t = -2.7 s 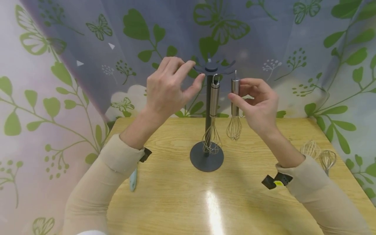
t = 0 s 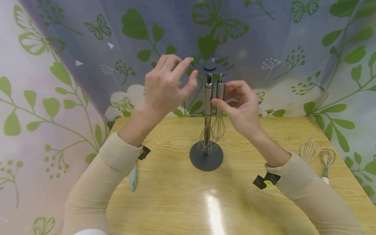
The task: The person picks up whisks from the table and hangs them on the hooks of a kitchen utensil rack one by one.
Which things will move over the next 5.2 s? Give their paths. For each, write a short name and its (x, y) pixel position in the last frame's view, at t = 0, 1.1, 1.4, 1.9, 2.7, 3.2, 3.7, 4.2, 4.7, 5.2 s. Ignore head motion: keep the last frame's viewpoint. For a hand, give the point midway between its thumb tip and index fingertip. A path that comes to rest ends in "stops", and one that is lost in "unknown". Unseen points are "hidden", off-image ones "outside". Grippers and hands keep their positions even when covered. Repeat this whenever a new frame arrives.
right hand: (217, 96) (217, 97) (215, 98) (214, 97) (224, 105) (236, 117) (250, 128) (266, 138) (281, 156) (287, 170)

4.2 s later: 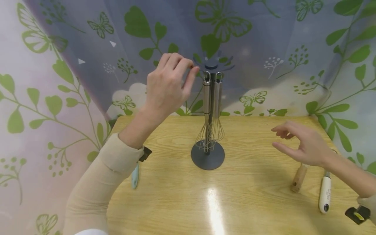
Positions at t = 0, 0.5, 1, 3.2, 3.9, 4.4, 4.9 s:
wooden-handled whisk: (303, 168) (303, 168) (303, 168) (301, 159) (297, 160) (293, 159) (283, 156)
right hand: (268, 138) (283, 155) (288, 170) (279, 172) (272, 168) (268, 163) (260, 154)

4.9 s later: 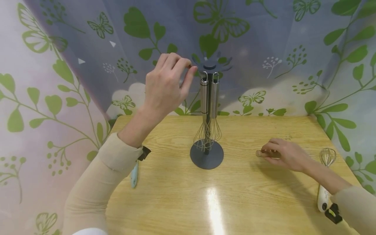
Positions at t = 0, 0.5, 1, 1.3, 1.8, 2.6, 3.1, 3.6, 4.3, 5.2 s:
wooden-handled whisk: (280, 155) (271, 151) (262, 143) (260, 141) (256, 136) (246, 124) (241, 117) (238, 110) (239, 101) (241, 98)
right hand: (258, 153) (253, 148) (250, 141) (247, 136) (246, 125) (241, 105) (238, 97) (235, 90) (236, 80) (233, 77)

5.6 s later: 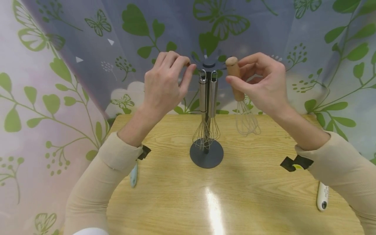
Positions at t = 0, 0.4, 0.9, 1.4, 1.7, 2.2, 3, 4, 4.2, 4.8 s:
wooden-handled whisk: (240, 98) (242, 97) (234, 97) (229, 98) (228, 98) (226, 100) (223, 102) stops
right hand: (231, 76) (231, 76) (227, 78) (225, 77) (226, 78) (224, 81) (222, 82) (230, 64) stops

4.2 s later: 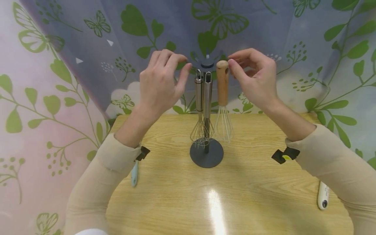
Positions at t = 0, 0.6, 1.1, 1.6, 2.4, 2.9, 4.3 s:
right hand: (228, 64) (228, 66) (226, 70) (222, 74) (221, 79) (242, 95) (291, 146)

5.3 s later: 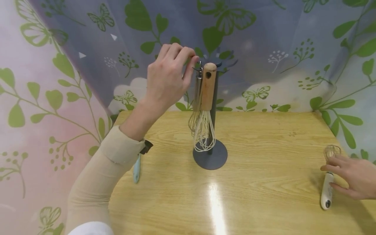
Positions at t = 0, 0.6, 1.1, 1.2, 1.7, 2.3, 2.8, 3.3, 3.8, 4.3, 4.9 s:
white-handled whisk: (329, 180) (328, 180) (323, 178) (323, 177) (320, 174) (317, 171) (311, 171) (306, 171) (292, 165) (285, 156) (268, 152)
right hand: (316, 176) (317, 184) (311, 185) (309, 184) (302, 180) (294, 178) (286, 174) (280, 169) (272, 158) (264, 149) (251, 143)

